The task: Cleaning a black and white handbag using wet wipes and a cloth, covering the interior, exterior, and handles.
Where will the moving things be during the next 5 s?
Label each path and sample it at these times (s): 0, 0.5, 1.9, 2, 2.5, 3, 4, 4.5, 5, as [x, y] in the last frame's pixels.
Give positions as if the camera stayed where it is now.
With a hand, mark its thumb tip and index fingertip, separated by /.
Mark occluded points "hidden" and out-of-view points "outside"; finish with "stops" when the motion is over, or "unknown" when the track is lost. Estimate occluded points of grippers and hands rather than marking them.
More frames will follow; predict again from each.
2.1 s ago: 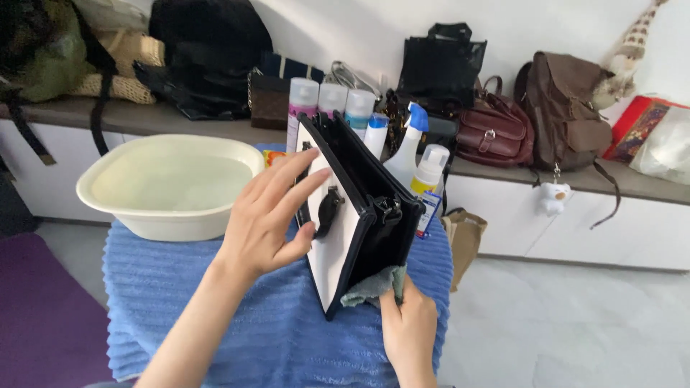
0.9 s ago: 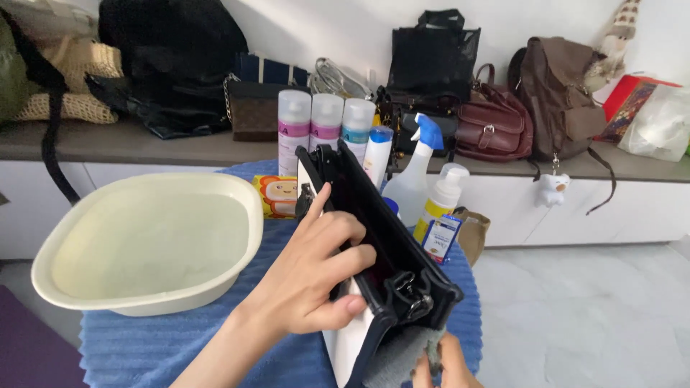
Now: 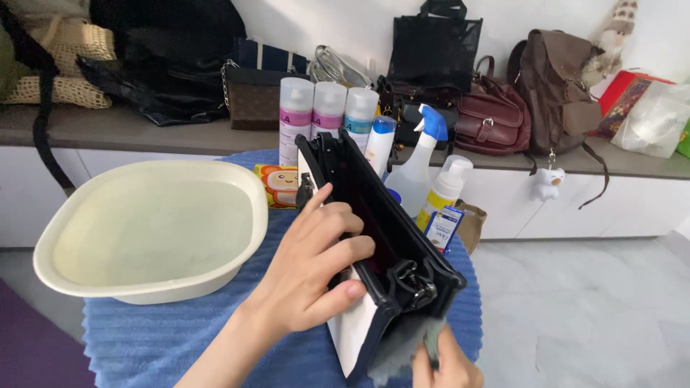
black and white handbag: [375, 253] [376, 250] [382, 259] [384, 260] [376, 255] [325, 264] [357, 276] [349, 294] [347, 287]
green-grey cleaning cloth: [408, 345] hidden [391, 363] [401, 371] [432, 320] [360, 352] [343, 300] [374, 366] [356, 366]
left hand: [357, 285]/[370, 252] [355, 283]/[373, 252] [391, 360]/[380, 251] [401, 365]/[381, 248] [383, 302]/[336, 226] [238, 247]/[258, 261] [263, 294]/[283, 265] [269, 299]/[288, 261] [264, 294]/[278, 268]

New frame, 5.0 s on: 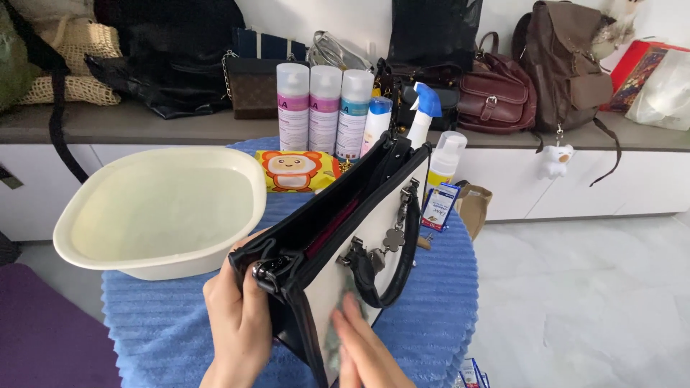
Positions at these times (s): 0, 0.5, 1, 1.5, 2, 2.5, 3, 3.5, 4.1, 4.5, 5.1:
black and white handbag: [334, 257] [336, 261] [329, 263] [328, 263] [329, 264] [325, 263] [335, 269] [339, 266] [358, 248] [352, 270] [338, 277]
green-grey cleaning cloth: [343, 329] [436, 279] [397, 197] [326, 235] [388, 186] [325, 262] [410, 160] [416, 149] [284, 303] [252, 272] [338, 190]
left hand: [253, 263]/[269, 241] [257, 270]/[277, 241] [254, 271]/[283, 238] [255, 275]/[282, 236] [253, 273]/[281, 234] [255, 273]/[281, 233] [256, 270]/[280, 239] [258, 274]/[283, 237] [256, 279]/[275, 249] [260, 280]/[275, 275] [261, 274]/[284, 236]
right hand: [344, 355]/[334, 309] [456, 300]/[451, 277] [411, 194]/[399, 172] [329, 276]/[306, 253] [410, 180]/[385, 188] [362, 310]/[311, 259] [444, 155]/[429, 146] [449, 166]/[418, 146] outside/[252, 337] [280, 285]/[257, 231] [366, 186]/[338, 166]

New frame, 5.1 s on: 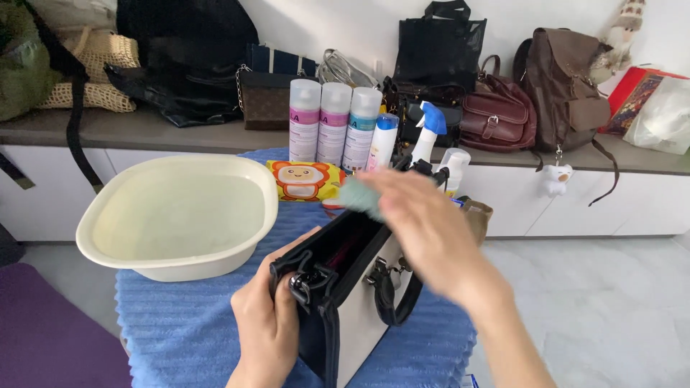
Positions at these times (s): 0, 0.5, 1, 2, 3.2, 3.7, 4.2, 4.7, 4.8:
black and white handbag: [356, 278] [356, 281] [367, 274] [409, 252] [378, 256] [374, 248] [366, 234] [347, 225] [346, 225]
green-grey cleaning cloth: [358, 197] [343, 221] [466, 180] [520, 310] [449, 282] [450, 284] [437, 271] [410, 235] [407, 232]
left hand: [286, 272]/[304, 239] [283, 273]/[299, 243] [354, 360]/[297, 329] [329, 162]/[337, 153] [417, 290]/[419, 257] [415, 283]/[413, 251] [409, 278]/[406, 260] [408, 274]/[400, 257] [406, 273]/[400, 256]
right hand: [387, 194]/[357, 176] [375, 217]/[333, 205] [490, 179]/[465, 177] [558, 307]/[546, 279] [450, 300]/[454, 266] [507, 306]/[455, 248] [464, 283]/[418, 243] [378, 197]/[338, 174] [397, 195]/[347, 185]

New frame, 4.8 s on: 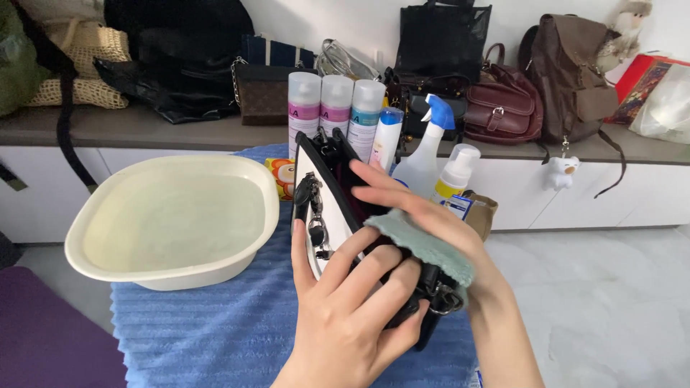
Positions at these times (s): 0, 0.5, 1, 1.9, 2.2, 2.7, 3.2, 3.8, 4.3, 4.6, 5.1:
black and white handbag: [354, 237] [376, 262] [355, 265] [371, 255] [385, 260] [404, 290] [396, 294] [397, 278] [392, 281] [399, 284] [404, 279]
green-grey cleaning cloth: [423, 246] [467, 322] [395, 282] [445, 323] [462, 304] [491, 272] [520, 240] [364, 329] [312, 297] [419, 333] [463, 326]
left hand: [422, 291]/[414, 271] [337, 244]/[381, 220] [345, 239]/[379, 243] [297, 139]/[295, 137] [298, 149]/[305, 136] [302, 225]/[308, 192] [271, 214]/[300, 200] [271, 199]/[297, 191] [266, 202]/[297, 196] [272, 212]/[307, 203] [273, 204]/[308, 195]
right hand: [411, 205]/[355, 193] [501, 315]/[480, 315] [349, 295]/[349, 271] [385, 316]/[473, 252] [463, 294]/[495, 245] [522, 252]/[487, 236] [533, 247]/[543, 237] [361, 372]/[341, 337] [316, 335]/[281, 301] [448, 373]/[412, 349] [477, 348]/[462, 334]

